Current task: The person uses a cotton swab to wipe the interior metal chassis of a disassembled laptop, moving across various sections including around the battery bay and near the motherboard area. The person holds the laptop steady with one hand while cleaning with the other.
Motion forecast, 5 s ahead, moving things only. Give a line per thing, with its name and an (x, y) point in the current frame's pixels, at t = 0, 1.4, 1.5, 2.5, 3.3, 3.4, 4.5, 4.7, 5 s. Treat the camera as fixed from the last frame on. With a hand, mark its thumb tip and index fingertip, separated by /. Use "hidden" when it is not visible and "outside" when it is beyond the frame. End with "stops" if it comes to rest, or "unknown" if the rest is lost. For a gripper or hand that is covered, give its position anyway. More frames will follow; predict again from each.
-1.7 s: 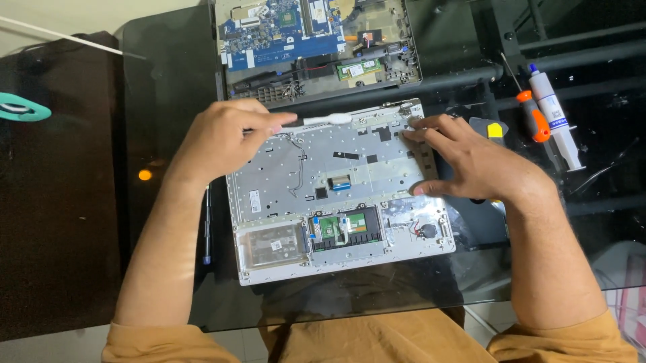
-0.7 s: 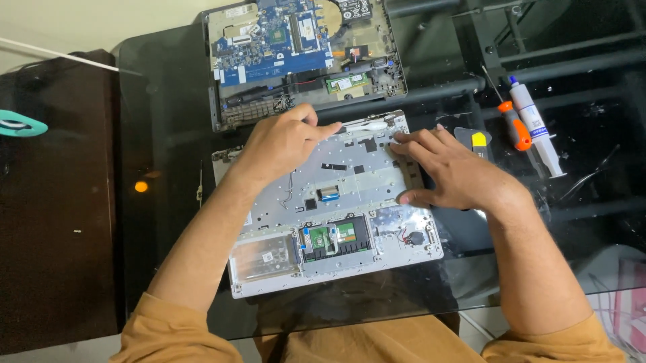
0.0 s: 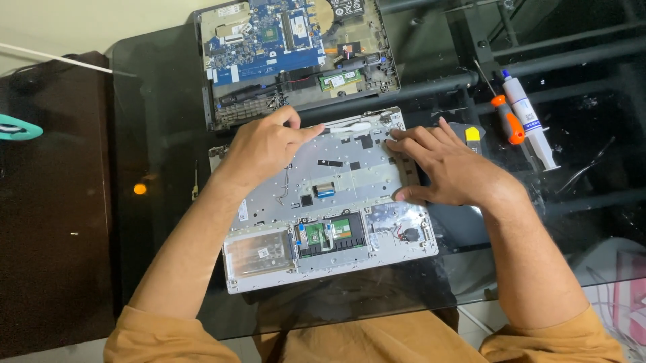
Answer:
white and black toothbrush: (325, 131) (370, 130) (367, 132) (373, 151) (382, 174) (370, 179) (392, 211) (379, 222) (389, 227)
left hand: (302, 134)/(323, 134) (350, 141)/(365, 137) (352, 149)/(365, 143) (356, 162)/(351, 171) (363, 186)/(358, 188) (350, 192)/(344, 198) (368, 222)/(387, 212) (357, 229)/(373, 223) (366, 234)/(381, 228)
right hand: (393, 200)/(393, 154) (399, 197)/(395, 160) (398, 196)/(395, 157) (410, 206)/(421, 121) (419, 220)/(421, 127) (418, 220)/(420, 127) (421, 203)/(419, 121) stops

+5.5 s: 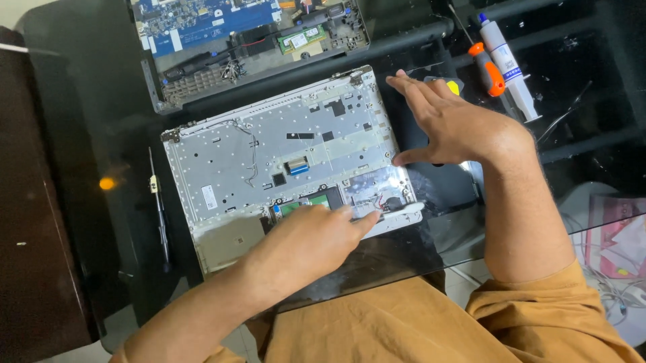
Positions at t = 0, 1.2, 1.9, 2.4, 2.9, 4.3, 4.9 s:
white and black toothbrush: (381, 217) (303, 261) (240, 278) (213, 289) (180, 285) (205, 291) (203, 293)
left hand: (349, 232)/(372, 219) (250, 282)/(291, 260) (193, 303)/(227, 276) (164, 318)/(201, 290) (180, 324)/(174, 291) (215, 329)/(207, 295) (212, 334)/(205, 296)
right hand: (403, 171)/(392, 86) (403, 163)/(394, 81) (414, 163)/(398, 80) (423, 154)/(404, 77) unknown

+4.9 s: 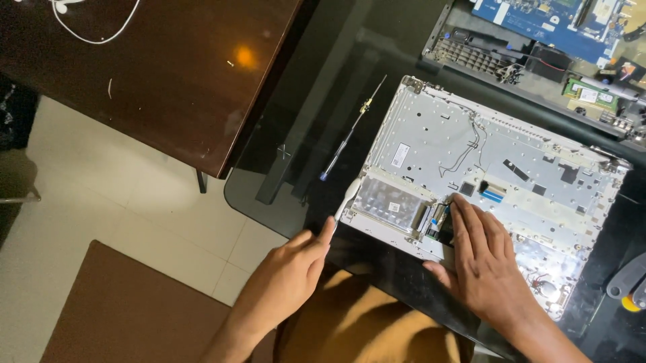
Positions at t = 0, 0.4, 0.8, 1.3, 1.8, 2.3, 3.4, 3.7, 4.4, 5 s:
white and black toothbrush: (336, 218) (334, 221) (363, 162) (375, 147) (387, 127) (391, 115) (404, 69) (448, 87) (563, 131) (574, 133)
left hand: (322, 254)/(334, 220) (323, 257)/(332, 223) (351, 196)/(358, 162) (358, 192)/(371, 146) (370, 168)/(379, 127) (368, 161)/(386, 119) (395, 62)/(408, 66) (434, 81)/(449, 82) (546, 122)/(551, 132) (559, 122)/(535, 136)
right hand: (425, 266)/(453, 205) (423, 266)/(453, 205) (423, 265)/(452, 206) (421, 265)/(453, 205) (421, 262)/(454, 204) (419, 262)/(453, 205) (479, 251)/(523, 180) (475, 247)/(520, 180) (461, 243)/(508, 184) (463, 245)/(508, 186)

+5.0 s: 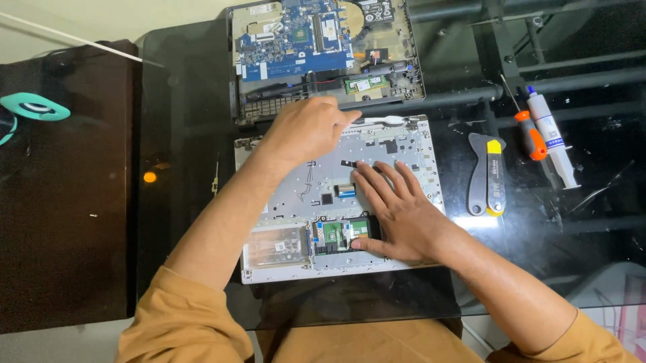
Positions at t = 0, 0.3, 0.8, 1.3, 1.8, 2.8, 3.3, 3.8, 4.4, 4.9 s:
white and black toothbrush: (360, 120) (341, 130) (346, 132) (248, 145) (215, 151) (228, 155) (205, 150) (222, 146) (245, 148) (252, 157)
left hand: (342, 120)/(341, 135) (321, 125)/(326, 140) (329, 130)/(341, 133) (231, 147)/(242, 147) (202, 155)/(214, 150) (207, 158)/(220, 148) (192, 160)/(204, 146) (209, 149)/(223, 141) (227, 150)/(241, 140) (236, 160)/(247, 153)

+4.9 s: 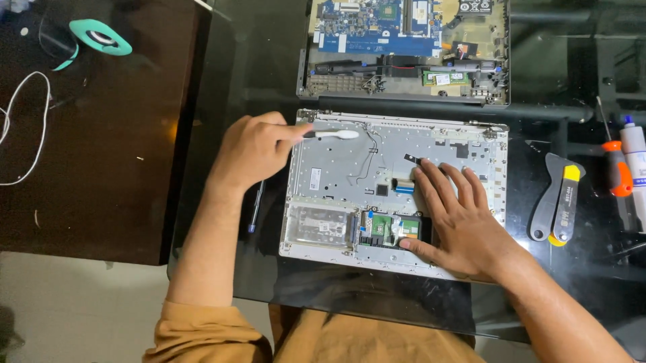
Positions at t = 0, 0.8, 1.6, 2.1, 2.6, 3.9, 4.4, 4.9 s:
white and black toothbrush: (312, 134) (328, 159) (346, 189) (341, 153) (371, 179) (417, 140) (447, 207) (452, 210)
left hand: (296, 134)/(308, 129) (316, 159)/(317, 161) (336, 185)/(340, 187) (331, 162)/(338, 158) (355, 174)/(364, 171) (396, 147)/(416, 141) (426, 199)/(445, 195) (423, 203)/(452, 205)
right hand: (402, 244)/(415, 171) (407, 246)/(417, 170) (410, 248)/(416, 170) (419, 246)/(424, 167) (438, 239)/(439, 160) (475, 236)/(497, 143) (494, 231)/(497, 147) (503, 223)/(498, 150)

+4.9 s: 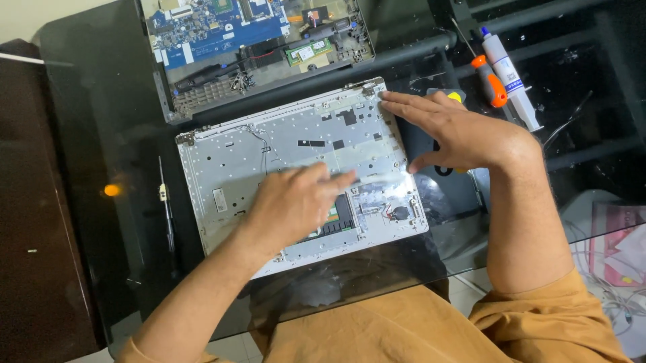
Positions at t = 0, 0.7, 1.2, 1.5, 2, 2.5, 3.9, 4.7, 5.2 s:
white and black toothbrush: (358, 179) (361, 154) (356, 145) (335, 134) (346, 231) (332, 250) (245, 262) (229, 251) (254, 273)
left hand: (329, 183)/(358, 174) (336, 169)/(360, 153) (333, 150)/(351, 143) (318, 153)/(335, 139) (320, 233)/(339, 218) (295, 261)/(327, 245) (223, 279)/(241, 261) (212, 267)/(223, 248) (258, 308)/(246, 267)
right hand: (412, 171)/(381, 104) (415, 158)/(380, 113) (414, 163)/(388, 102) (415, 164)/(389, 102) (416, 161)/(386, 99) (417, 160)/(388, 100) (355, 208)/(323, 150) stops

